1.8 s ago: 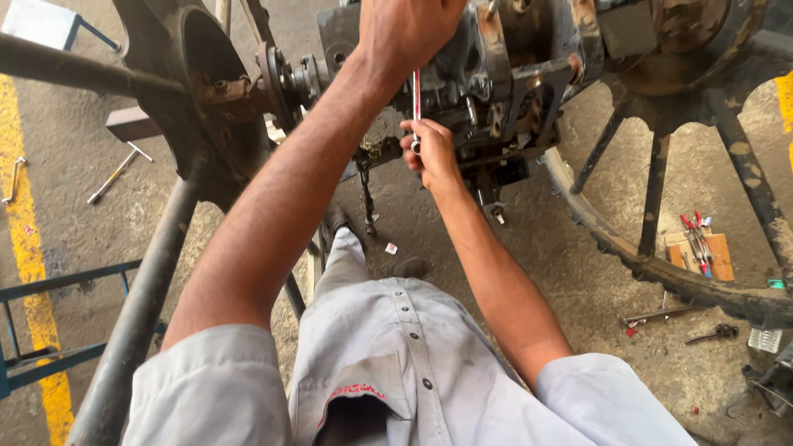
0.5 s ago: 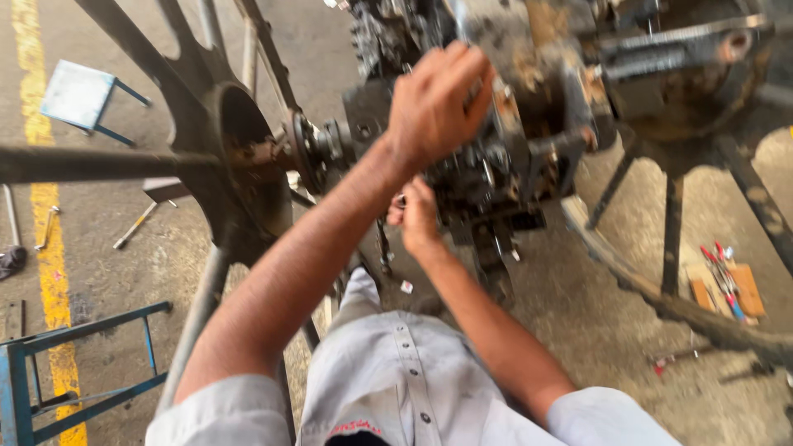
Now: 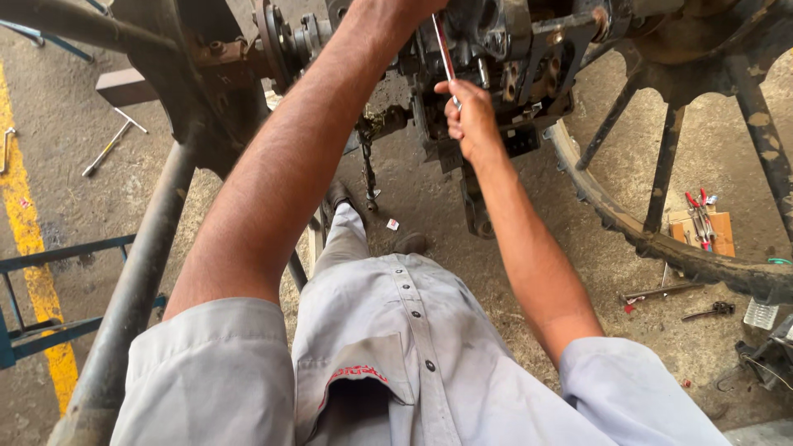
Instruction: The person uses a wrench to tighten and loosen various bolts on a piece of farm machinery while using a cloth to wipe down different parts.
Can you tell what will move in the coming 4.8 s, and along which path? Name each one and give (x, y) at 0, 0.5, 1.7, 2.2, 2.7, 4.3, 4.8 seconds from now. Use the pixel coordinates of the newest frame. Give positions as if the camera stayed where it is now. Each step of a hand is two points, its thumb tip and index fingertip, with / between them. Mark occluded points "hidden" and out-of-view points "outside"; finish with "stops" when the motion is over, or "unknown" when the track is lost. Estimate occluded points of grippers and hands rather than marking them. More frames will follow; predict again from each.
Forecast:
silver ring wrench with red stripe: (442, 47) hidden (433, 79) (457, 54) (359, 64) (470, 61) (441, 91)
right hand: (452, 85)/(437, 91) (369, 71)/(355, 82) (436, 105)/(424, 103) (469, 88)/(456, 90) (352, 61)/(339, 64) (483, 95)/(471, 99) (436, 107)/(426, 109)

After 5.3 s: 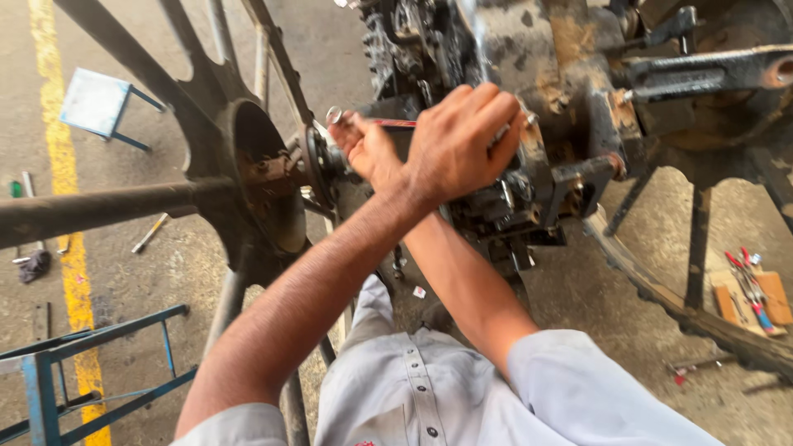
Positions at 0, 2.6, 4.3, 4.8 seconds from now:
silver ring wrench with red stripe: (389, 123) (435, 183) (462, 217) (480, 183)
left hand: (519, 115)/(503, 121) (509, 105)/(501, 105) unknown
right hand: (358, 115)/(348, 116) (427, 201)/(417, 201) (474, 248)/(459, 248) (497, 214)/(483, 213)

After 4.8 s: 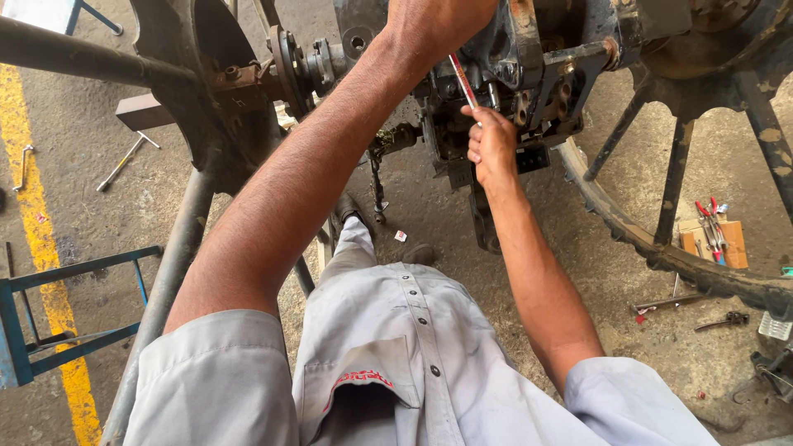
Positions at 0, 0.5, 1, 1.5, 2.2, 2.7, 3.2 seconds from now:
silver ring wrench with red stripe: (461, 77) (442, 90) (379, 69) (369, 43) (441, 110) (448, 87) (444, 89)
right hand: (477, 110)/(464, 111) (446, 117)/(430, 121) (339, 71)/(319, 78) (328, 37)/(318, 37) (439, 149)/(423, 155) (458, 123)/(443, 132) (450, 127)/(433, 135)

